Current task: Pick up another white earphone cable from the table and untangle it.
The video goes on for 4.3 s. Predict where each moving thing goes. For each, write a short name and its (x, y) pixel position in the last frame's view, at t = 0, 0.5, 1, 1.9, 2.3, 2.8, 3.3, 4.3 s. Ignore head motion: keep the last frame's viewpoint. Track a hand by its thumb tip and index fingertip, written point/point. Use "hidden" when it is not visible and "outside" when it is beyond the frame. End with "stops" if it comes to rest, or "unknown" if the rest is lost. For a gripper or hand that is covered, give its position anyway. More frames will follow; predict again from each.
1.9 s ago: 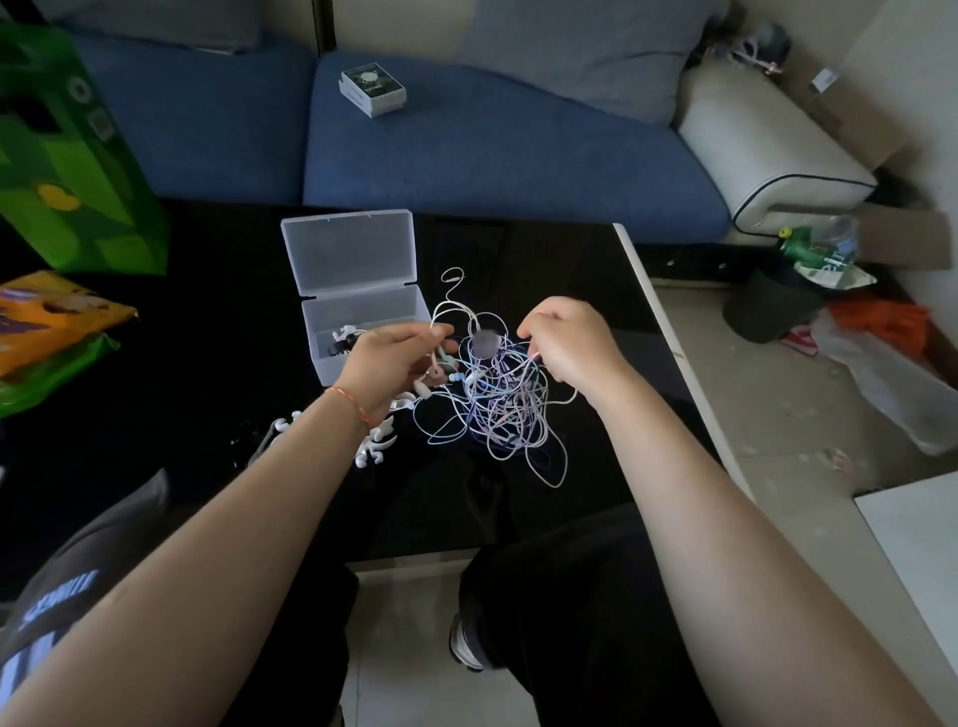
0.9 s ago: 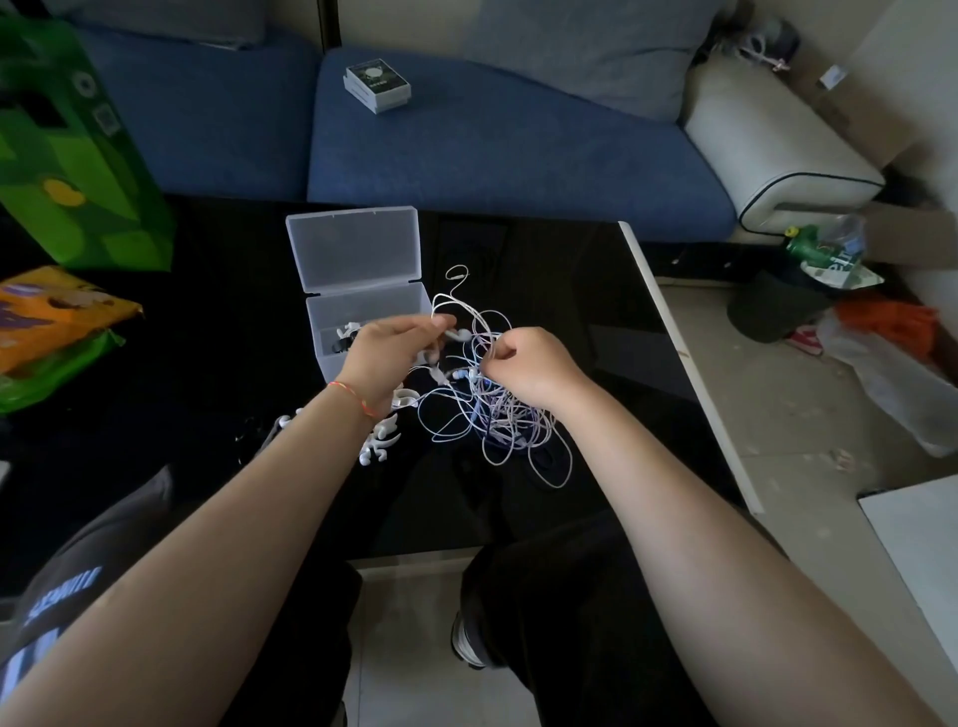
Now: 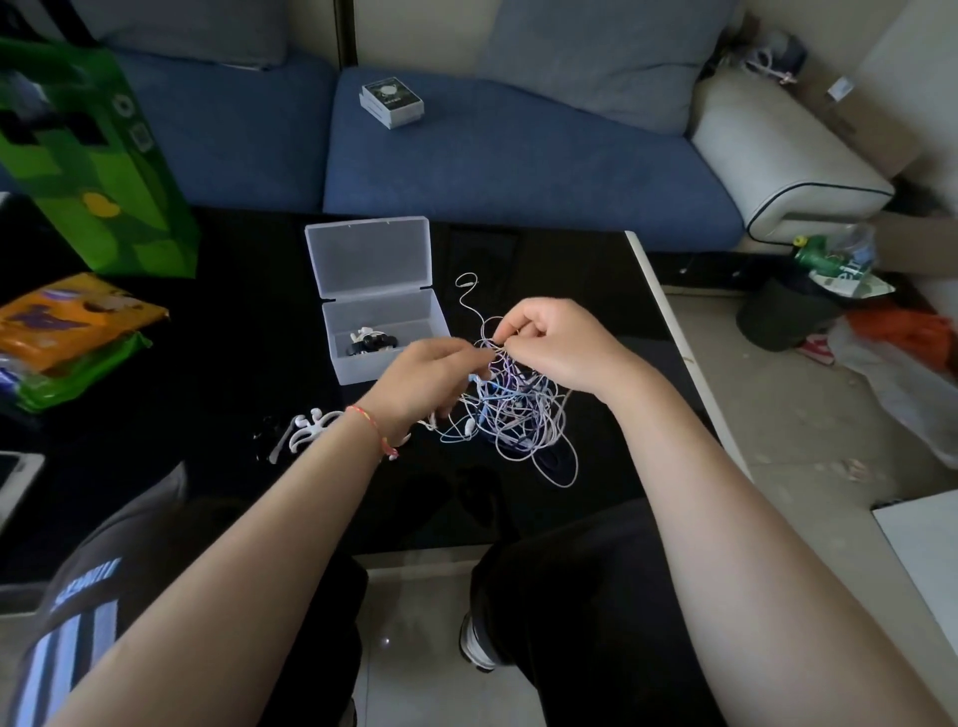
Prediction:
white wired earphones: (495, 351) (498, 355) (473, 368) (450, 383) (484, 375) (502, 336) (509, 360) (462, 400)
left hand: (489, 352)/(483, 381) (445, 356)/(448, 380) (410, 346)/(415, 362) (463, 368)/(476, 390) (431, 363)/(442, 374) (383, 377)/(387, 378) (402, 384)/(410, 377) (462, 386)/(496, 399)
right hand: (513, 340)/(494, 340) (549, 309)/(539, 317) (480, 368)/(509, 381) (477, 361)/(445, 359) (512, 386)/(516, 394) (550, 314)/(554, 341) (592, 326)/(596, 349) (463, 399)/(467, 407)

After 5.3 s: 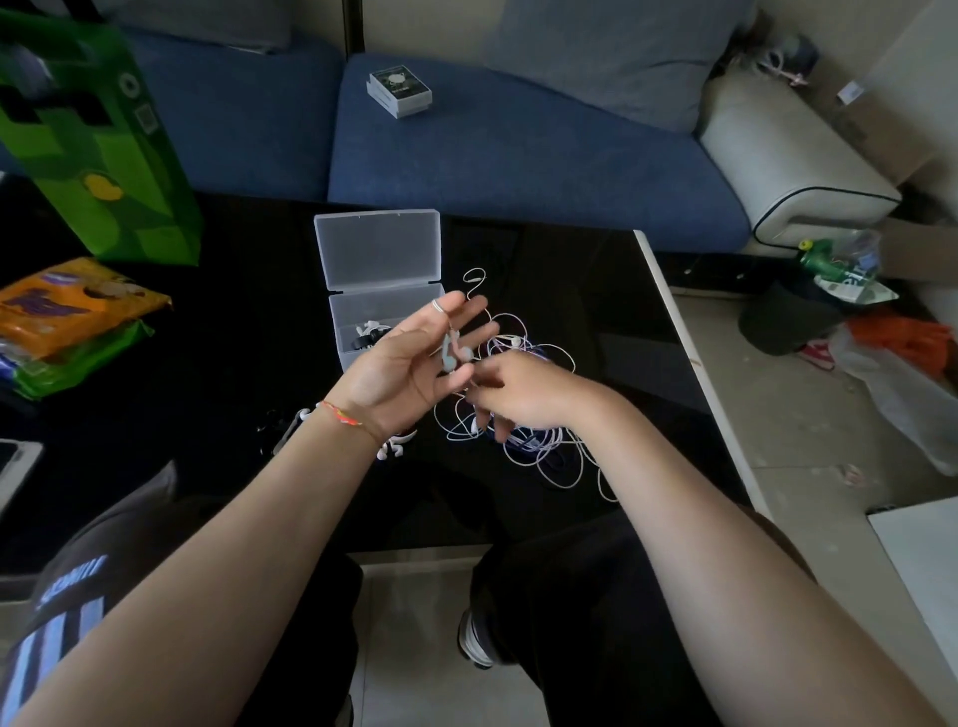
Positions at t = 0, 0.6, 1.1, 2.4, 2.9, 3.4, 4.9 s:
white wired earphones: (454, 357) (457, 362) (483, 355) (466, 379) (472, 392) (494, 384) (531, 362)
left hand: (451, 321)/(471, 292) (451, 335)/(472, 325) (480, 361)/(492, 374) (449, 353)/(468, 358) (466, 357)/(483, 355) (440, 339)/(415, 365) (462, 403)/(467, 427)
right hand: (463, 384)/(458, 403) (476, 382)/(477, 393) (490, 331)/(486, 338) (511, 354)/(507, 361) (510, 383)/(510, 390) (580, 320)/(584, 340) (696, 277)/(684, 278)

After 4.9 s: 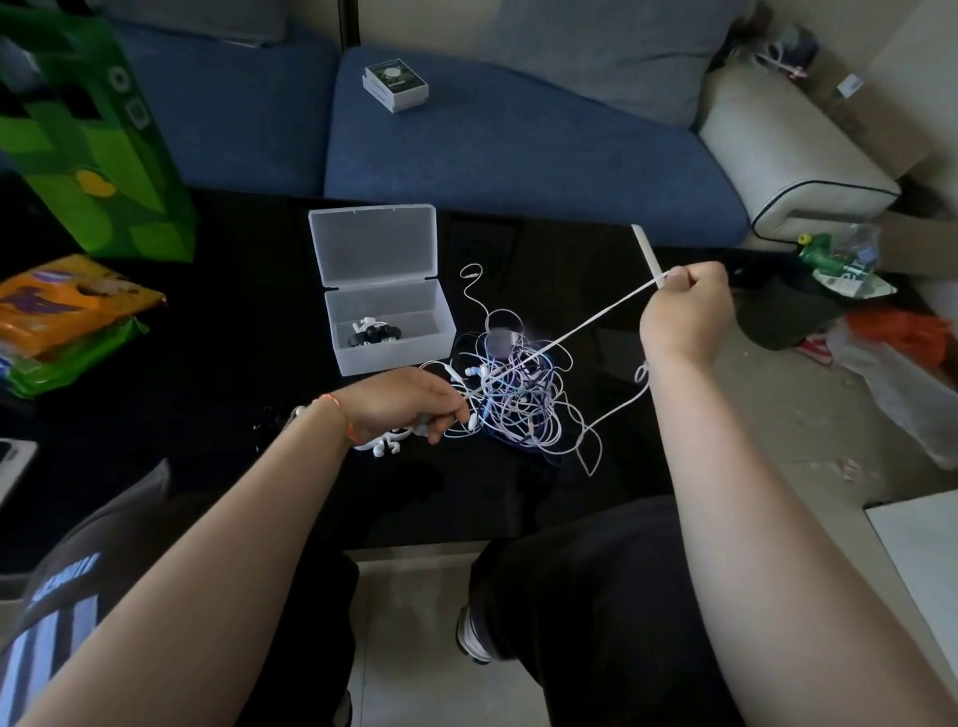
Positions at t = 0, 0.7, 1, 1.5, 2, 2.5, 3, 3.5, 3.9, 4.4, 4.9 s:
white wired earphones: (527, 358) (487, 393) (475, 386) (455, 351) (443, 352) (459, 360) (468, 365) (446, 338) (452, 355) (470, 380) (469, 378)
left hand: (458, 399)/(463, 423) (476, 403)/(498, 410) (483, 378)/(507, 375) (444, 326)/(456, 309) (427, 330)/(440, 318) (450, 354)/(471, 348) (463, 335)/(456, 358) (428, 302)/(453, 285) (447, 333)/(469, 331) (475, 360)/(497, 389) (478, 367)/(500, 372)
right hand: (693, 272)/(681, 272) (491, 385)/(489, 386) (486, 346)/(479, 358) (476, 379)/(468, 393) (479, 361)/(488, 380) (469, 372)/(467, 384) (483, 342)/(470, 341) (459, 386)/(454, 409) (450, 383)/(462, 402) (492, 350)/(484, 353) (494, 336)/(478, 344)

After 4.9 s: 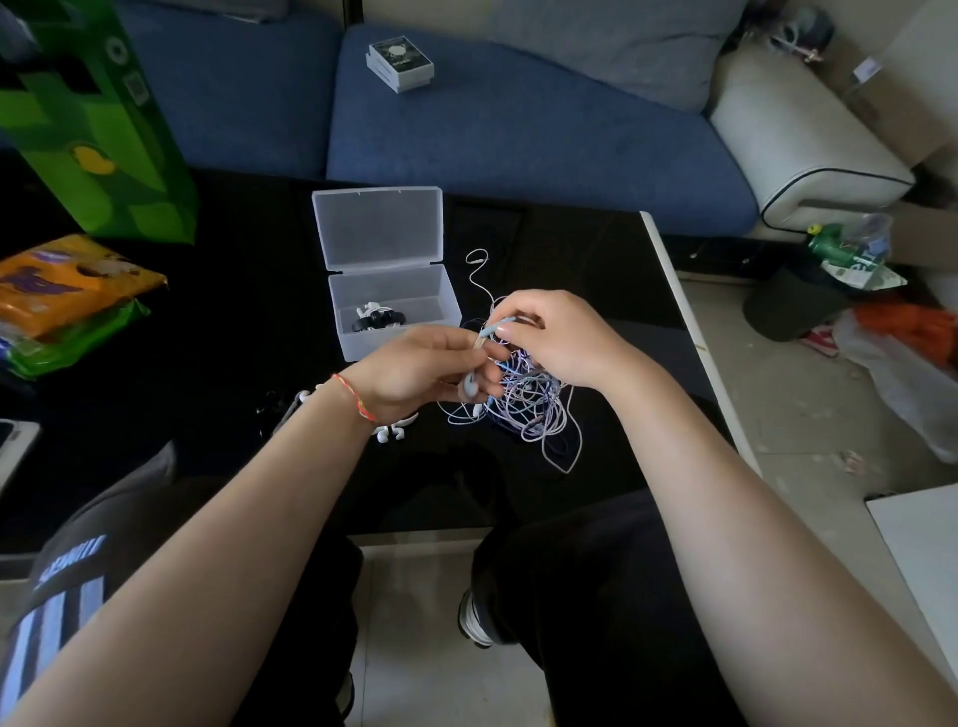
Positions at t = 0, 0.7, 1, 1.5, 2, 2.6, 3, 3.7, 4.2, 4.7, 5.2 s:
white wired earphones: (476, 364) (458, 377) (450, 390) (447, 385) (475, 362) (469, 337) (468, 347) (477, 341) (453, 310) (452, 327) (469, 351)
left hand: (486, 353)/(508, 358) (466, 364)/(483, 382) (472, 377)/(470, 388) (474, 368)/(472, 382) (489, 340)/(498, 358) (477, 314)/(500, 328) (481, 325)/(493, 345) (487, 312)/(503, 337) (446, 277)/(460, 272) (448, 301)/(466, 298) (475, 332)/(487, 359)
right hand: (501, 322)/(485, 330) (475, 344)/(463, 345) (476, 351)/(463, 351) (475, 338)/(463, 345) (490, 331)/(482, 334) (486, 321)/(475, 317) (493, 350)/(475, 329) (498, 354)/(488, 335) (486, 325)/(476, 343) (463, 371)/(443, 358) (492, 339)/(492, 351)

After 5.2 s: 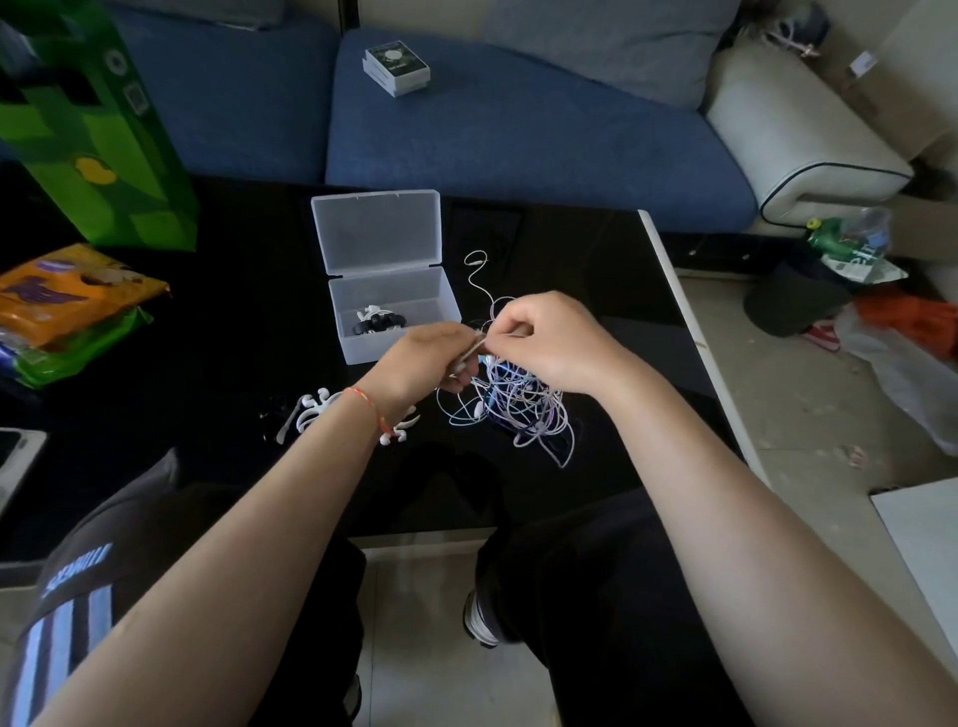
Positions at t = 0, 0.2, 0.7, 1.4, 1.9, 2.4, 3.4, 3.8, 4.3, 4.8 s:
white wired earphones: (469, 352) (475, 363) (479, 361) (451, 354) (457, 372) (439, 324) (451, 324) (469, 358) (448, 349) (448, 393)
left hand: (474, 334)/(487, 360) (482, 342)/(505, 363) (482, 351)/(499, 355) (439, 351)/(431, 363) (458, 345)/(446, 363) (428, 300)/(439, 296) (438, 298)/(457, 294) (467, 335)/(478, 354) (427, 353)/(427, 375) (444, 379)/(438, 394)
right hand: (491, 340)/(491, 352) (484, 328)/(500, 333) (481, 339)/(477, 345) (565, 330)/(571, 344) (488, 355)/(481, 359) (465, 372)/(457, 381) (465, 376)/(469, 394) (487, 353)/(480, 367) (542, 340)/(530, 336) (604, 323)/(599, 300)

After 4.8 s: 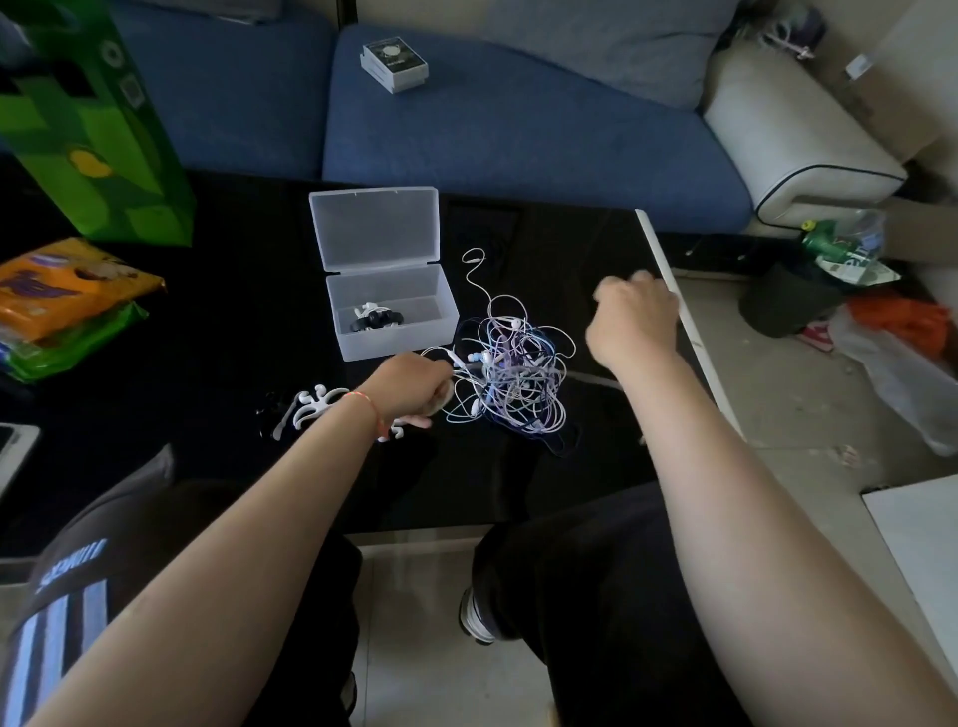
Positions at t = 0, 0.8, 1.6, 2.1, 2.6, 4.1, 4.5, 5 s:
white wired earphones: (446, 390) (459, 343) (457, 343) (452, 343) (463, 343) (458, 310) (456, 368) (456, 358)
left hand: (442, 377)/(437, 391) (458, 315)/(479, 312) (451, 307)/(453, 327) (452, 307)/(455, 329) (462, 312)/(480, 335) (466, 313)/(478, 318) (458, 353)/(466, 371) (460, 335)/(455, 362)
right hand: (602, 322)/(597, 298) (486, 325)/(461, 335) (469, 329)/(453, 333) (469, 310)/(447, 304) (481, 306)/(458, 309) (435, 386)/(431, 390) (487, 350)/(499, 364) (501, 305)/(518, 335)

